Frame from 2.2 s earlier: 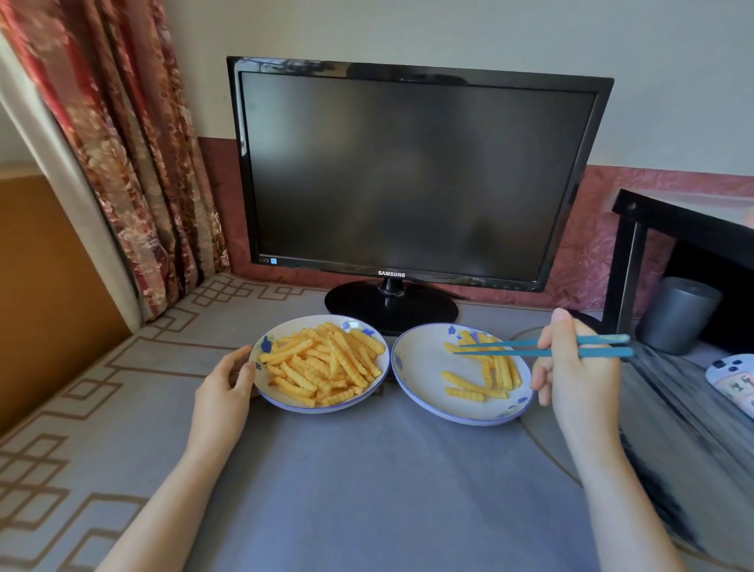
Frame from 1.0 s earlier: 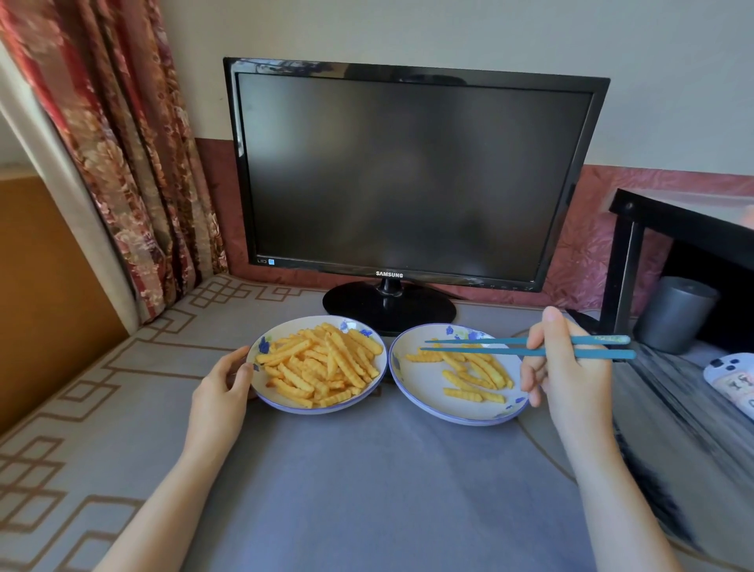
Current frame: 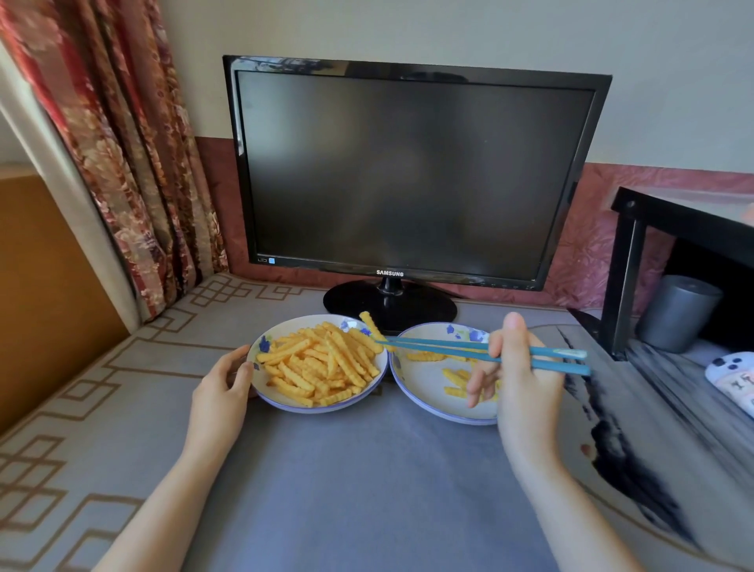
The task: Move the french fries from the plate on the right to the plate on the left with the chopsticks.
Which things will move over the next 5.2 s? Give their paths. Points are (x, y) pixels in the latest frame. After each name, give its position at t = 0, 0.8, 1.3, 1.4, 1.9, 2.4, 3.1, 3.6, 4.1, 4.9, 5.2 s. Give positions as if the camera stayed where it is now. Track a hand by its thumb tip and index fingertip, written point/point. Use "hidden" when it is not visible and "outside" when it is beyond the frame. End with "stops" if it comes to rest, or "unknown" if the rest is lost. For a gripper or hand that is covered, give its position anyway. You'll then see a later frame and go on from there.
teal chopsticks: (484, 353) (518, 344) (518, 350) (523, 351) (478, 349) (452, 354) (536, 349) (545, 346) (464, 343) (531, 342) (562, 347)
crinkle-cut french fry: (424, 357) (424, 357) (428, 354) (432, 356) (371, 337) hidden hidden hidden hidden hidden hidden
crinkle-cut french fry: (440, 352) (440, 352) (440, 352) (440, 352) (440, 352) (440, 352) (441, 352) (434, 338) (356, 327) hidden hidden
right hand: (512, 319)/(495, 357) (544, 310)/(521, 347) (540, 315)/(524, 350) (545, 314)/(530, 352) (511, 319)/(493, 355) (474, 325)/(461, 364) (559, 314)/(541, 350) (574, 312)/(554, 348) (496, 313)/(478, 348) (557, 311)/(535, 344) (586, 315)/(566, 349)

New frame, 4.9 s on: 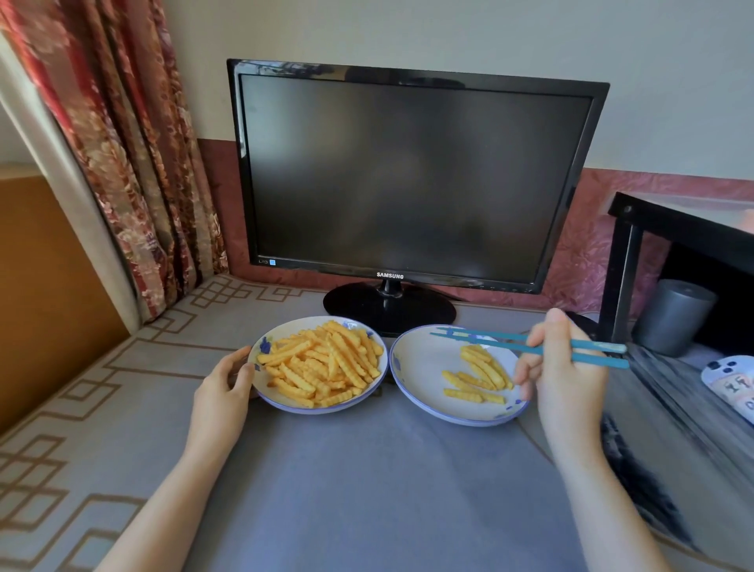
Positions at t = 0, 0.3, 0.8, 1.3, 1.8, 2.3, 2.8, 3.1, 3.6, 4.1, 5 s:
teal chopsticks: (530, 344) (561, 349) (547, 351) (537, 352) (530, 350) (463, 359) (510, 348) (565, 351) (545, 351) (522, 355) (505, 339)
crinkle-cut french fry: (478, 367) (478, 367) (465, 361) (446, 363) (430, 345) (357, 349) hidden hidden hidden hidden hidden
crinkle-cut french fry: hidden hidden hidden hidden (470, 371) (470, 371) (470, 371) (470, 371) (452, 360) (429, 364) (378, 328)
right hand: (556, 314)/(535, 346) (584, 318)/(564, 351) (572, 315)/(551, 352) (560, 317)/(543, 352) (557, 315)/(540, 352) (490, 328)/(478, 366) (538, 316)/(521, 351) (594, 314)/(578, 347) (571, 312)/(555, 349) (542, 319)/(529, 353) (547, 305)/(530, 344)

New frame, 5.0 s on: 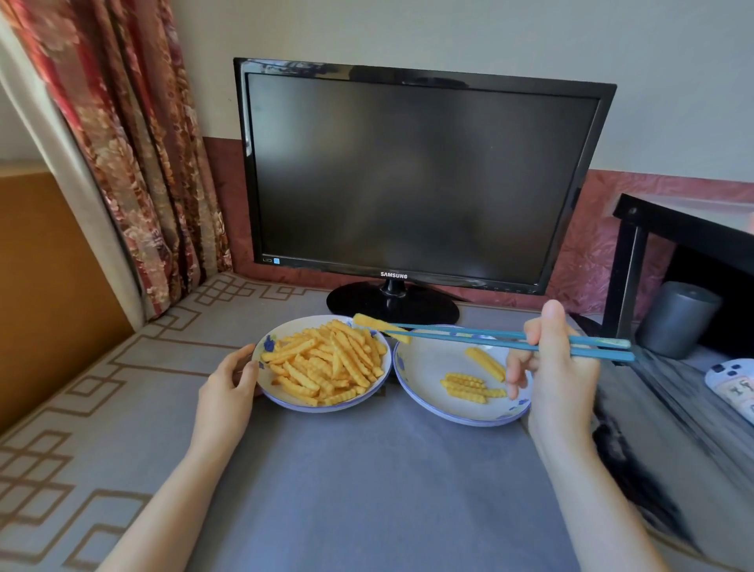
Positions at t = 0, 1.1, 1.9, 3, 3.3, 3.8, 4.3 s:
teal chopsticks: (510, 340) (547, 337) (554, 354) (534, 358) (507, 346) (416, 369) (576, 344)
crinkle-cut french fry: (485, 362) (485, 362) (484, 362) (437, 365) (380, 325) (321, 356) hidden
right hand: (553, 306)/(536, 345) (585, 309)/(562, 343) (570, 319)/(553, 361) (555, 317)/(543, 358) (552, 310)/(536, 354) (434, 335)/(426, 381) (601, 314)/(577, 346)

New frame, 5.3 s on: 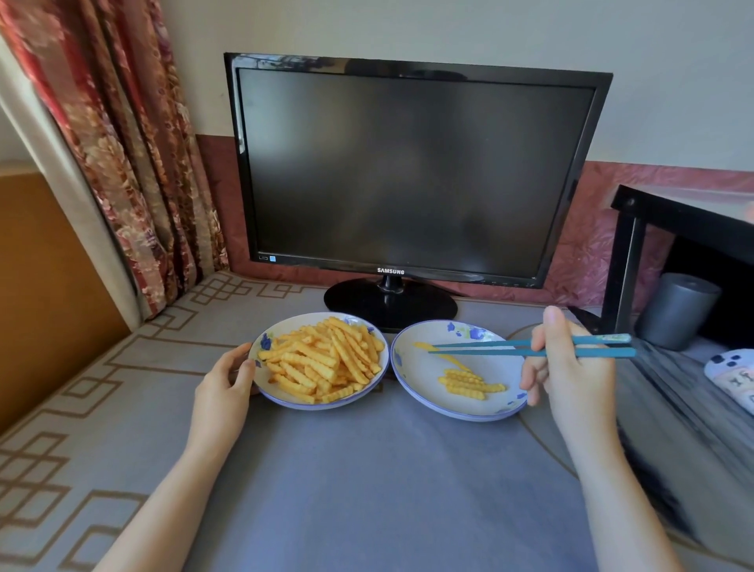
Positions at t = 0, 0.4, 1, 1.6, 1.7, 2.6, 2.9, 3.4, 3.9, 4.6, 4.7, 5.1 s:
teal chopsticks: (533, 348) (535, 351) (522, 344) (431, 363) (426, 367) (569, 350) (578, 357) (581, 357) (542, 341) (455, 365) (455, 364) (461, 362)
crinkle-cut french fry: (443, 355) (435, 360) (404, 329) (329, 344) (326, 348) hidden hidden hidden hidden hidden hidden hidden
crinkle-cut french fry: (464, 375) (464, 375) (464, 375) (464, 375) (464, 375) (464, 375) (464, 375) (465, 371) (419, 337) (347, 371) stops
right hand: (554, 309)/(540, 348) (554, 312)/(540, 350) (560, 311)/(543, 348) (450, 329)/(444, 375) (438, 341)/(432, 380) (597, 314)/(579, 345) (610, 318)/(594, 349) (605, 319)/(590, 350) (581, 305)/(563, 341) (483, 327)/(473, 370) (487, 327)/(474, 368) (494, 326)/(481, 367)

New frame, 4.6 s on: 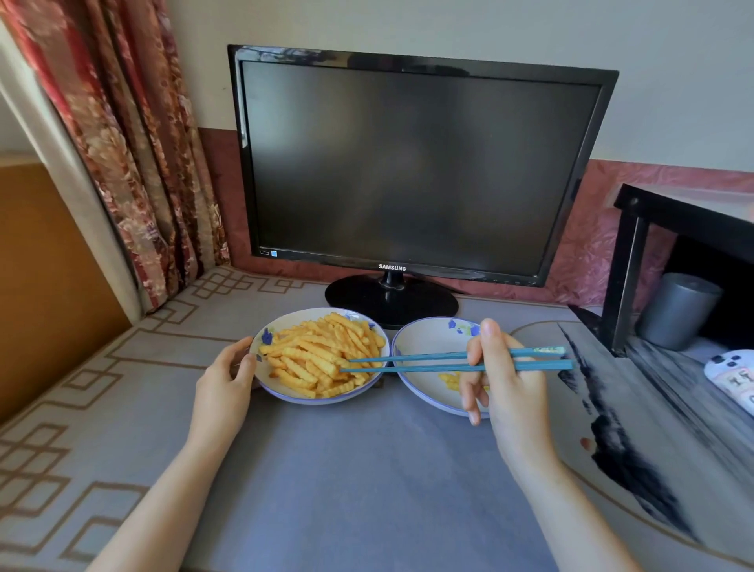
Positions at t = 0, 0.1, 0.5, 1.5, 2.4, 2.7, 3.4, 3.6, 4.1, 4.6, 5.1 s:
teal chopsticks: (457, 361) (457, 360) (463, 358) (582, 363) (452, 318) (400, 329) (570, 353) (600, 365) (592, 371) (537, 320) (396, 310)
crinkle-cut french fry: hidden hidden hidden (472, 372) (346, 313) (322, 329) hidden hidden hidden hidden hidden
long crinkle-cut french fry: (476, 382) (476, 382) (476, 382) (476, 382) (476, 382) (476, 382) (476, 382) (476, 382) (469, 381) (404, 313) (325, 318)
right hand: (486, 324)/(475, 366) (490, 324)/(476, 364) (496, 323)/(482, 363) (607, 320)/(591, 361) (482, 279)/(467, 321) (415, 292)/(404, 334) (593, 309)/(577, 349) (624, 321)/(606, 361) (622, 323)/(602, 366) (576, 281)/(557, 321) (413, 268)/(402, 314)

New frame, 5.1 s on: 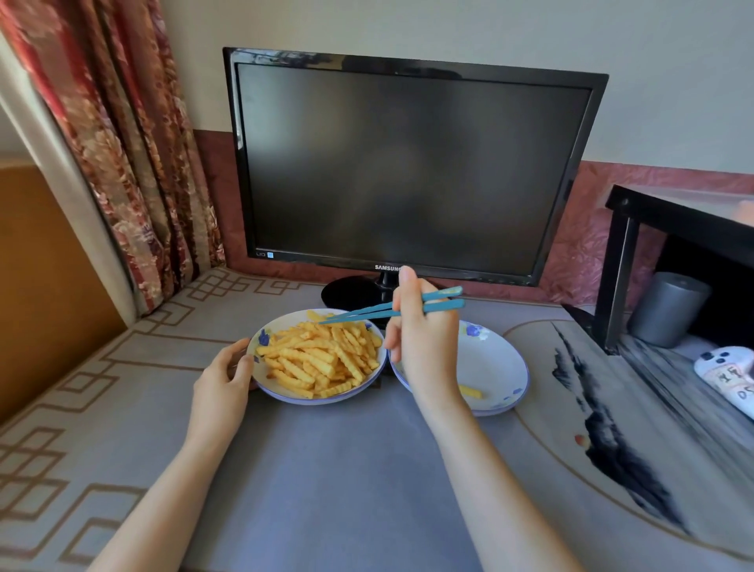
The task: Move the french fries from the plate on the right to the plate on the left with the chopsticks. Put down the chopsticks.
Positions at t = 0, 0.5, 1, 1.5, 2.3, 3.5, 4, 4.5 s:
teal chopsticks: (392, 310) (476, 321) (595, 378) (578, 366) (399, 326) (551, 381) (555, 409) (597, 456)
short crinkle-cut french fry: (469, 392) (469, 392) (469, 392) (452, 363) (317, 331) hidden hidden hidden
left hand: (247, 356)/(253, 340) (247, 356)/(252, 340) (247, 356)/(252, 341) (246, 356)/(252, 340) (246, 355)/(250, 341) (487, 379)/(497, 385) (545, 378)/(557, 386) (592, 425)/(590, 423)
right hand: (410, 268)/(398, 314) (498, 284)/(484, 321) (618, 337)/(605, 377) (617, 324)/(596, 367) (416, 289)/(405, 332) (593, 354)/(562, 391) (631, 455)/(624, 428) (606, 485)/(615, 474)

